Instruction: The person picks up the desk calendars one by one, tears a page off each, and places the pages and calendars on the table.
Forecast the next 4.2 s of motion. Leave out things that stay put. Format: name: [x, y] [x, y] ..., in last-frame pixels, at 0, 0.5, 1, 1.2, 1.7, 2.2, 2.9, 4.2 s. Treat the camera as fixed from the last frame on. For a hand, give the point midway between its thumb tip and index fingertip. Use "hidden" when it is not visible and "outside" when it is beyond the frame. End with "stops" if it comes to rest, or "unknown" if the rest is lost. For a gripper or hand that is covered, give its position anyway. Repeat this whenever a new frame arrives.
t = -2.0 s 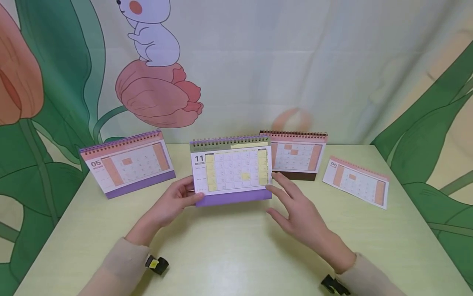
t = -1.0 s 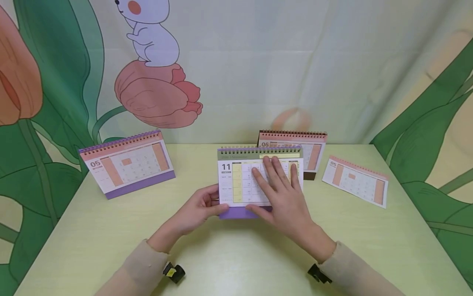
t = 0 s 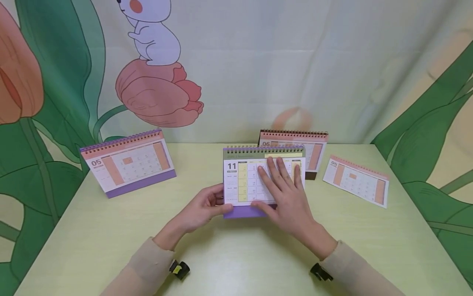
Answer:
yellow and green November calendar page: [260, 178] [263, 177] [264, 176] [264, 176] [266, 175] [267, 174] [263, 170] [265, 168]

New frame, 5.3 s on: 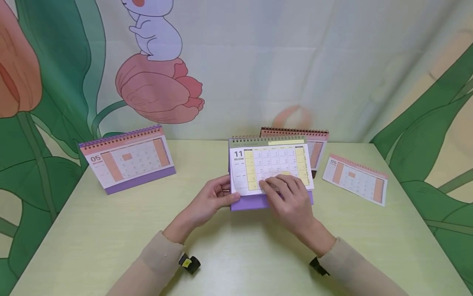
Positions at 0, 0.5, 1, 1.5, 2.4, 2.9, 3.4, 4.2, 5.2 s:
purple desk calendar with lavender January page: [268, 174] [267, 172] [264, 171] [261, 173] [258, 168] [257, 167] [254, 160] [250, 164] [239, 166]
yellow and green November calendar page: [271, 166] [270, 163] [269, 160] [271, 155] [274, 151] [272, 153] [283, 145] [289, 149] [323, 141]
left hand: [237, 182] [237, 180] [237, 180] [237, 178] [231, 173] [228, 174] [226, 171] [218, 171] [207, 170]
right hand: [254, 181] [254, 181] [256, 179] [261, 176] [265, 171] [268, 173] [283, 163] [295, 155] [330, 143]

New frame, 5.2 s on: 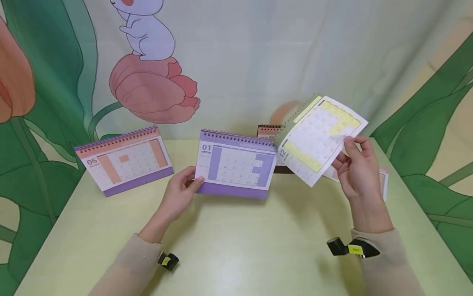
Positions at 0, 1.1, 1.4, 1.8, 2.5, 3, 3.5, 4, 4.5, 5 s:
purple desk calendar with lavender January page: [236, 164] [203, 156] [213, 159] stops
yellow and green November calendar page: [321, 138] [353, 142] [347, 144] [352, 142] [358, 146] [374, 149] [378, 143] [377, 144] [379, 157] [367, 163]
left hand: [205, 170] [181, 169] [185, 170] stops
right hand: [327, 140] [356, 146] [352, 147] [356, 145] [359, 148] [372, 148] [370, 143] [352, 147] [345, 154] [333, 165]

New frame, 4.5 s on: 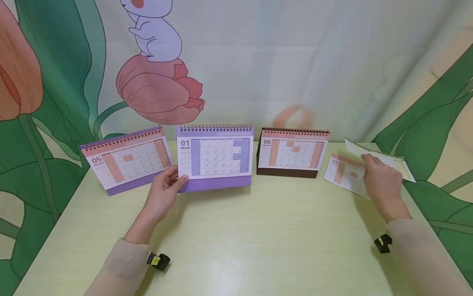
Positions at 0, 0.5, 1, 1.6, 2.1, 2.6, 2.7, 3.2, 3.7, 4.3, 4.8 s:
purple desk calendar with lavender January page: [215, 157] [214, 158] [214, 157] [212, 157] [212, 158] [212, 155] [212, 154] [217, 149] stops
yellow and green November calendar page: [382, 161] [370, 168] [367, 172] [361, 174] [361, 175] [361, 176] [361, 181] stops
left hand: [189, 169] [189, 168] [188, 168] [186, 168] [187, 169] [187, 166] [187, 165] [192, 160] stops
right hand: [347, 158] [336, 168] [333, 171] [325, 178] [324, 179] [321, 180] [320, 181] [309, 189] [305, 191] [304, 193] [304, 194]

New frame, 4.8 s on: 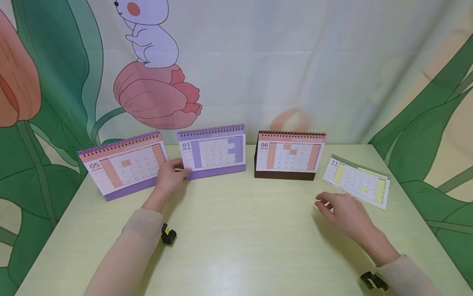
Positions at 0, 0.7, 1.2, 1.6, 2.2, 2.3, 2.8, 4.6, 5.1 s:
left hand: [190, 164] [189, 165] [182, 172] [171, 182] [149, 185] [139, 182] [103, 176] [122, 181] [120, 179]
right hand: [302, 196] [302, 197] [299, 199] [298, 199] [297, 200] [297, 200] stops

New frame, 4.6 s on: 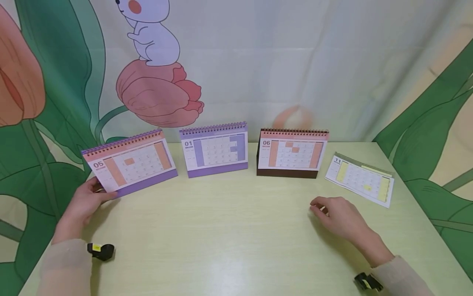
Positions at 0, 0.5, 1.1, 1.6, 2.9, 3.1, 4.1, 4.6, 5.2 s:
purple desk calendar with pink May page: [131, 162] [131, 162] [129, 160] [129, 162] [133, 171] [141, 172] [207, 180] [230, 181] [249, 187]
left hand: [125, 179] [123, 176] [122, 176] [119, 176] [118, 184] [125, 185] [179, 186] [201, 188] [216, 192]
right hand: [297, 201] [298, 202] [297, 201] [295, 200] [280, 185] [273, 185] [251, 189] [239, 194] [235, 194]

